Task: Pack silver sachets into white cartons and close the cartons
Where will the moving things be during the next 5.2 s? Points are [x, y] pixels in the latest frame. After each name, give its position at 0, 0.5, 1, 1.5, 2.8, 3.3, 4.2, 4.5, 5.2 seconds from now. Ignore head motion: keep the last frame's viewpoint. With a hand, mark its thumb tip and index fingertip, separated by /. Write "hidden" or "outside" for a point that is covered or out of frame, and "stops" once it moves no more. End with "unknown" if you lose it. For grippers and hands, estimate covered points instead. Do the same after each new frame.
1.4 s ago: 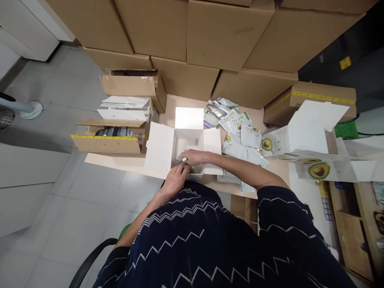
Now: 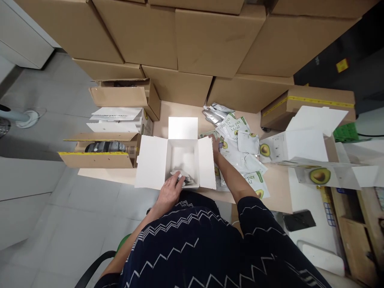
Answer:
green and silver spouted sachet: [213, 137] [213, 131] [182, 154] [187, 175] [185, 174] [185, 174] [185, 174] hidden hidden
silver spouted sachet: [211, 117] [211, 117] [211, 117] [211, 117] [207, 122] [201, 128] [185, 150] [186, 158] [188, 172]
right hand: [202, 146]/[201, 138] [215, 133]/[215, 131] [190, 154]/[186, 151] [183, 172]/[180, 173] [215, 127]/[213, 124] unknown

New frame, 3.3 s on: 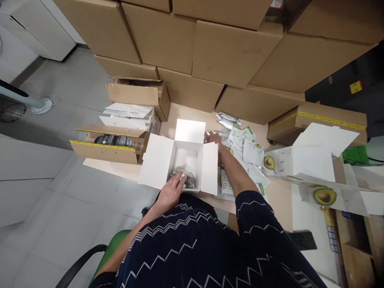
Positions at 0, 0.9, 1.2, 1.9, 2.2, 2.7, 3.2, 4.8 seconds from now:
silver spouted sachet: [207, 133] [189, 152] [189, 161] [189, 174] [188, 170] [188, 170] [188, 170] hidden
silver spouted sachet: hidden [218, 137] [218, 137] [218, 137] [218, 137] [220, 136] [234, 120] hidden
left hand: [179, 188]/[187, 175] [179, 188]/[186, 175] [180, 187]/[186, 175] [180, 189]/[186, 174] [180, 189]/[186, 174] [180, 189]/[187, 175] [180, 189]/[188, 175] [189, 192]/[191, 169]

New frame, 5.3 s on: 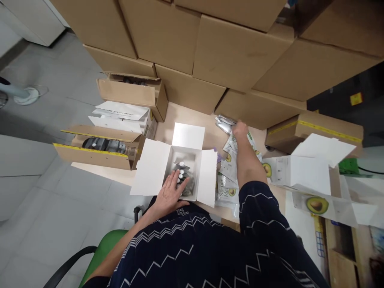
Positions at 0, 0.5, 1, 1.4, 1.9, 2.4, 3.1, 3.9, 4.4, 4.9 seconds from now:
silver spouted sachet: [225, 126] [223, 127] [221, 118] [184, 160] [185, 162] [186, 160] [186, 160] [186, 160] hidden hidden
silver spouted sachet: [228, 120] [228, 120] [228, 120] [228, 120] [228, 120] [228, 120] [226, 130] [211, 141] [192, 156] [184, 160]
left hand: [187, 202]/[188, 178] [189, 202]/[188, 178] [191, 189]/[189, 171] [190, 187]/[188, 172] [190, 185]/[188, 170] [190, 181]/[189, 167] stops
right hand: [235, 126]/[236, 123] [234, 125]/[232, 125] [243, 119]/[234, 117] [184, 154]/[182, 154] [177, 158]/[181, 162] [199, 135]/[193, 136] [216, 126]/[217, 124] unknown

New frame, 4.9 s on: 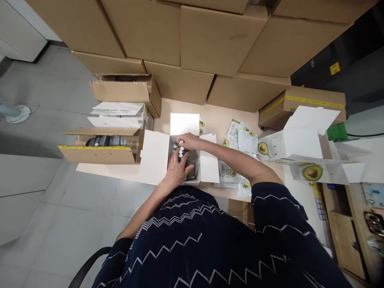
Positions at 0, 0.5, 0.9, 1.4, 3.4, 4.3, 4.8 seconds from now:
purple sachet: [216, 145] [216, 145] [216, 145] hidden [181, 142] stops
white avocado-print sachet: [203, 127] [203, 127] [203, 127] [203, 127] hidden [184, 133] [182, 135]
right hand: [181, 144]/[178, 145] [180, 140]/[180, 145] [209, 130]/[217, 129] unknown

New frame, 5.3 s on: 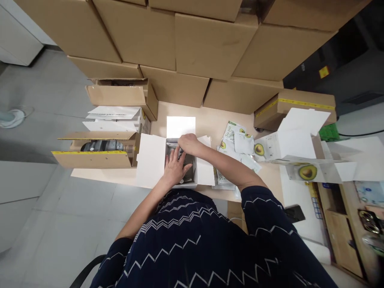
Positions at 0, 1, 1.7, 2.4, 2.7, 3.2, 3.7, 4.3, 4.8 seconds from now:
white avocado-print carton: [181, 162] [181, 162] [181, 162] [181, 162] [181, 162] [181, 162] [181, 162] [184, 154] [183, 151]
white avocado-print sachet: [244, 142] [244, 142] [193, 128] [176, 144] [176, 146] [178, 148] [180, 152] hidden hidden
left hand: [189, 164]/[185, 152] [188, 161]/[182, 148] [189, 160]/[182, 147] [189, 161]/[182, 148] [189, 162]/[183, 149] [181, 165]/[180, 152] [167, 188]/[169, 192] [162, 151]/[160, 150] [157, 132]/[151, 142]
right hand: [180, 147]/[181, 146] [235, 144]/[243, 138] [212, 129]/[201, 126] [186, 144]/[185, 145] [184, 147]/[184, 149] [183, 147]/[183, 149] [191, 128]/[192, 128] [210, 146]/[213, 138] [213, 148]/[209, 141]

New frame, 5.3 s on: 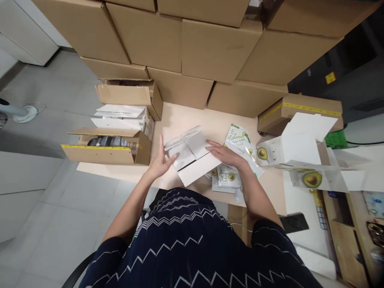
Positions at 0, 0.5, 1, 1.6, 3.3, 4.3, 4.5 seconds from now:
white avocado-print carton: [189, 156] [188, 149] [188, 148] [186, 149] [176, 100] stops
white avocado-print carton: [292, 150] [292, 150] [292, 150] [292, 150] [292, 146] [191, 144] [186, 149]
right hand: [211, 152]/[204, 149] [211, 148]/[213, 149] [209, 147]/[214, 146] [204, 142]/[203, 141] [300, 149]/[321, 143] [193, 176]/[185, 170] [191, 181]/[186, 178]

